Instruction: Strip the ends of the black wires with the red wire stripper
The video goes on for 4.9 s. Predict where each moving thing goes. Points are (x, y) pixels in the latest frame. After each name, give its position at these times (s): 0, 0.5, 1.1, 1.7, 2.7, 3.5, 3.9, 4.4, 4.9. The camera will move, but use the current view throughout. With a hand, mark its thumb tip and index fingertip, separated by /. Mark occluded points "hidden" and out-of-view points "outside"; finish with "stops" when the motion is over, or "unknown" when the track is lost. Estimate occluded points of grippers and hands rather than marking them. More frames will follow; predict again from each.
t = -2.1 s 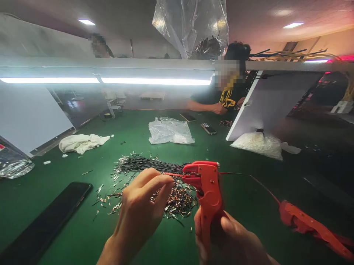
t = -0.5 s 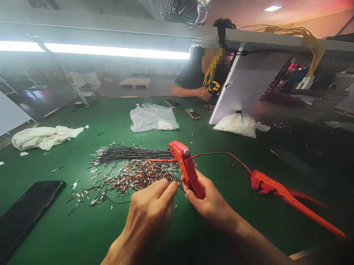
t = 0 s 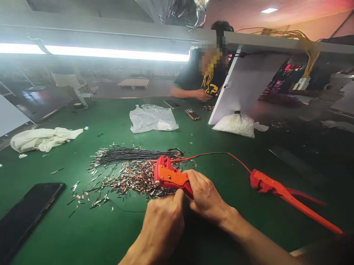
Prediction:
red wire stripper: (173, 177) (168, 175) (190, 151) (194, 154) (183, 162) (180, 163) (181, 163) (179, 164) (177, 162)
thin black wire: (136, 211) (139, 216) (136, 213) (128, 206) (138, 212) (141, 213) (141, 210) (135, 205) (132, 207)
left hand: (170, 202)/(182, 209) (170, 203)/(180, 203) (176, 190)/(182, 198) (173, 186)/(177, 190) (184, 197)/(186, 210) (185, 202)/(187, 210) (182, 197)/(184, 204) (178, 193)/(181, 198) (174, 194)/(180, 200)
right hand: (190, 190)/(182, 180) (185, 186)/(178, 175) (195, 168)/(193, 160) (192, 175)/(186, 171) (186, 184)/(179, 178) (185, 186)/(177, 181) (184, 185)/(178, 180) (182, 185)/(176, 180) (180, 184)/(174, 182)

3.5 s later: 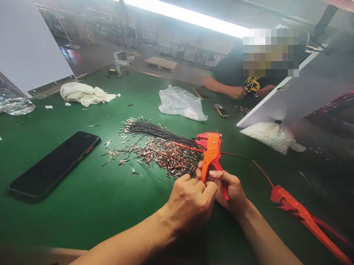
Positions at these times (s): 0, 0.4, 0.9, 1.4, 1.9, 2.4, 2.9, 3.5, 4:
red wire stripper: (212, 152) (213, 152) (212, 152) (210, 150) (211, 151) (215, 151) (216, 167) (220, 164) (222, 167)
thin black wire: (165, 182) (165, 179) (161, 174) (160, 174) (160, 175) (155, 173) (140, 161) hidden hidden
left hand: (211, 188)/(211, 195) (208, 182)/(207, 189) (204, 177)/(204, 183) (201, 177)/(203, 184) (201, 175)/(206, 178) (199, 166)/(201, 171) (181, 146)/(188, 142) (183, 150)/(191, 151) (191, 155)/(198, 156)
right hand: (213, 173)/(205, 167) (212, 173)/(205, 166) (210, 171)/(204, 165) (209, 170)/(202, 166) (208, 169)/(204, 167) (212, 170)/(204, 168) (221, 200)/(201, 186) (226, 198)/(211, 193) (231, 199)/(215, 201)

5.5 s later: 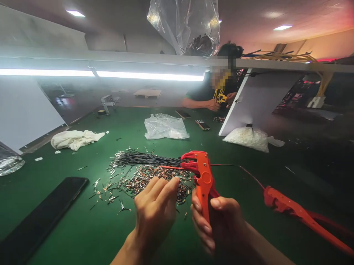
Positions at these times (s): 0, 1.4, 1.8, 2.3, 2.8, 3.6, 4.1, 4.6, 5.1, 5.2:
red wire stripper: (204, 177) (209, 172) (203, 184) (208, 181) (200, 174) (194, 179) (203, 170) (213, 168) (223, 173) (216, 175)
thin black wire: hidden hidden hidden hidden (140, 200) (171, 192) (191, 187) (187, 187) (179, 181) (173, 175)
left hand: (173, 185)/(180, 182) (190, 205)/(189, 184) (183, 188)/(191, 189) (187, 193)/(196, 193) (176, 185)/(181, 181) (180, 187)/(183, 177) (183, 188)/(191, 183) (178, 187)/(186, 193) (187, 184)/(190, 186) (182, 179)/(184, 186)
right hand: (211, 201)/(200, 209) (216, 221)/(196, 196) (221, 229)/(198, 215) (213, 201)/(207, 221) (204, 185)/(194, 202) (205, 212)/(191, 207) (206, 194)/(194, 192) (215, 199)/(198, 182) (225, 210)/(203, 187) (221, 217)/(197, 192)

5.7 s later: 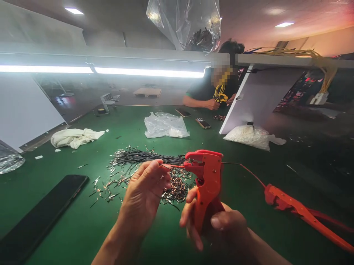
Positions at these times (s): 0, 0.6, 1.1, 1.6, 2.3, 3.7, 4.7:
red wire stripper: (210, 181) (202, 190) (201, 189) (203, 190) (202, 185) stops
thin black wire: (169, 166) (160, 165) (164, 166) (165, 168) (165, 167) (145, 181) (145, 183)
left hand: (160, 163)/(160, 164) (156, 162)/(156, 163) (162, 164)/(163, 167) (162, 166)/(164, 170) (163, 166)/(164, 173) (166, 174)/(168, 178) (165, 175)/(170, 176)
right hand: (215, 227)/(190, 201) (205, 236)/(183, 213) (203, 231)/(186, 217) (201, 224)/(193, 224) (205, 216)/(196, 221) (203, 210)/(192, 218) (204, 210)/(190, 221)

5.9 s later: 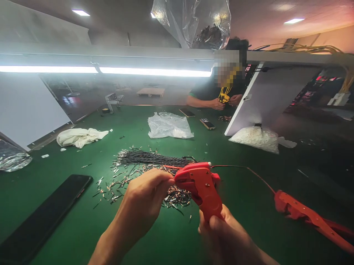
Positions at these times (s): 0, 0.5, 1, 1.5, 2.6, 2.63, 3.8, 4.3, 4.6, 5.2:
thin black wire: (149, 185) (141, 184) (118, 183) (126, 183) (90, 181) (90, 182) (110, 179) (117, 178) (116, 179) (111, 185)
left hand: (170, 179)/(174, 186) (168, 179)/(172, 185) (171, 179)/(176, 186) (168, 181)/(173, 186) (154, 180)/(162, 182) (154, 180)/(162, 183) (163, 187)/(164, 203) (162, 192)/(163, 209) (164, 189)/(166, 203) (163, 186)/(165, 194)
right hand: (210, 217)/(209, 239) (212, 218)/(196, 225) (211, 220)/(202, 226) (210, 222)/(207, 237) (209, 216)/(192, 213) (209, 217)/(192, 214) (210, 227)/(193, 227) (207, 231)/(198, 239) (202, 233)/(201, 239) (203, 225)/(206, 245)

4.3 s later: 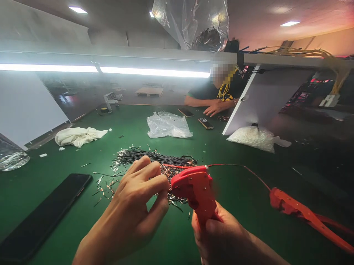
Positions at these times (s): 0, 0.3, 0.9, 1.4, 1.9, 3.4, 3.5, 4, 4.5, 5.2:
red wire stripper: (200, 193) (202, 193) (200, 191) (204, 186) (200, 191) (203, 187) (203, 187) (200, 188) (200, 176) (183, 203)
thin black wire: (118, 175) (118, 176) (113, 182) (112, 174) (105, 167) (100, 168) (100, 168) (98, 171) (112, 175) (134, 183)
left hand: (163, 188)/(164, 205) (164, 186)/(166, 198) (163, 183)/(166, 191) (163, 176)/(166, 186) (166, 174)/(170, 182) (165, 175)/(172, 183) (163, 176)/(171, 183) (159, 179)/(166, 184) (160, 173)/(165, 180) (173, 179)/(176, 189)
right hand: (205, 225)/(197, 234) (201, 227)/(200, 234) (201, 220)/(204, 239) (207, 214)/(193, 225) (208, 221)/(191, 234) (209, 214)/(202, 230) (209, 215)/(202, 232) (208, 215)/(192, 231) (202, 191)/(207, 183) (188, 213)/(190, 186)

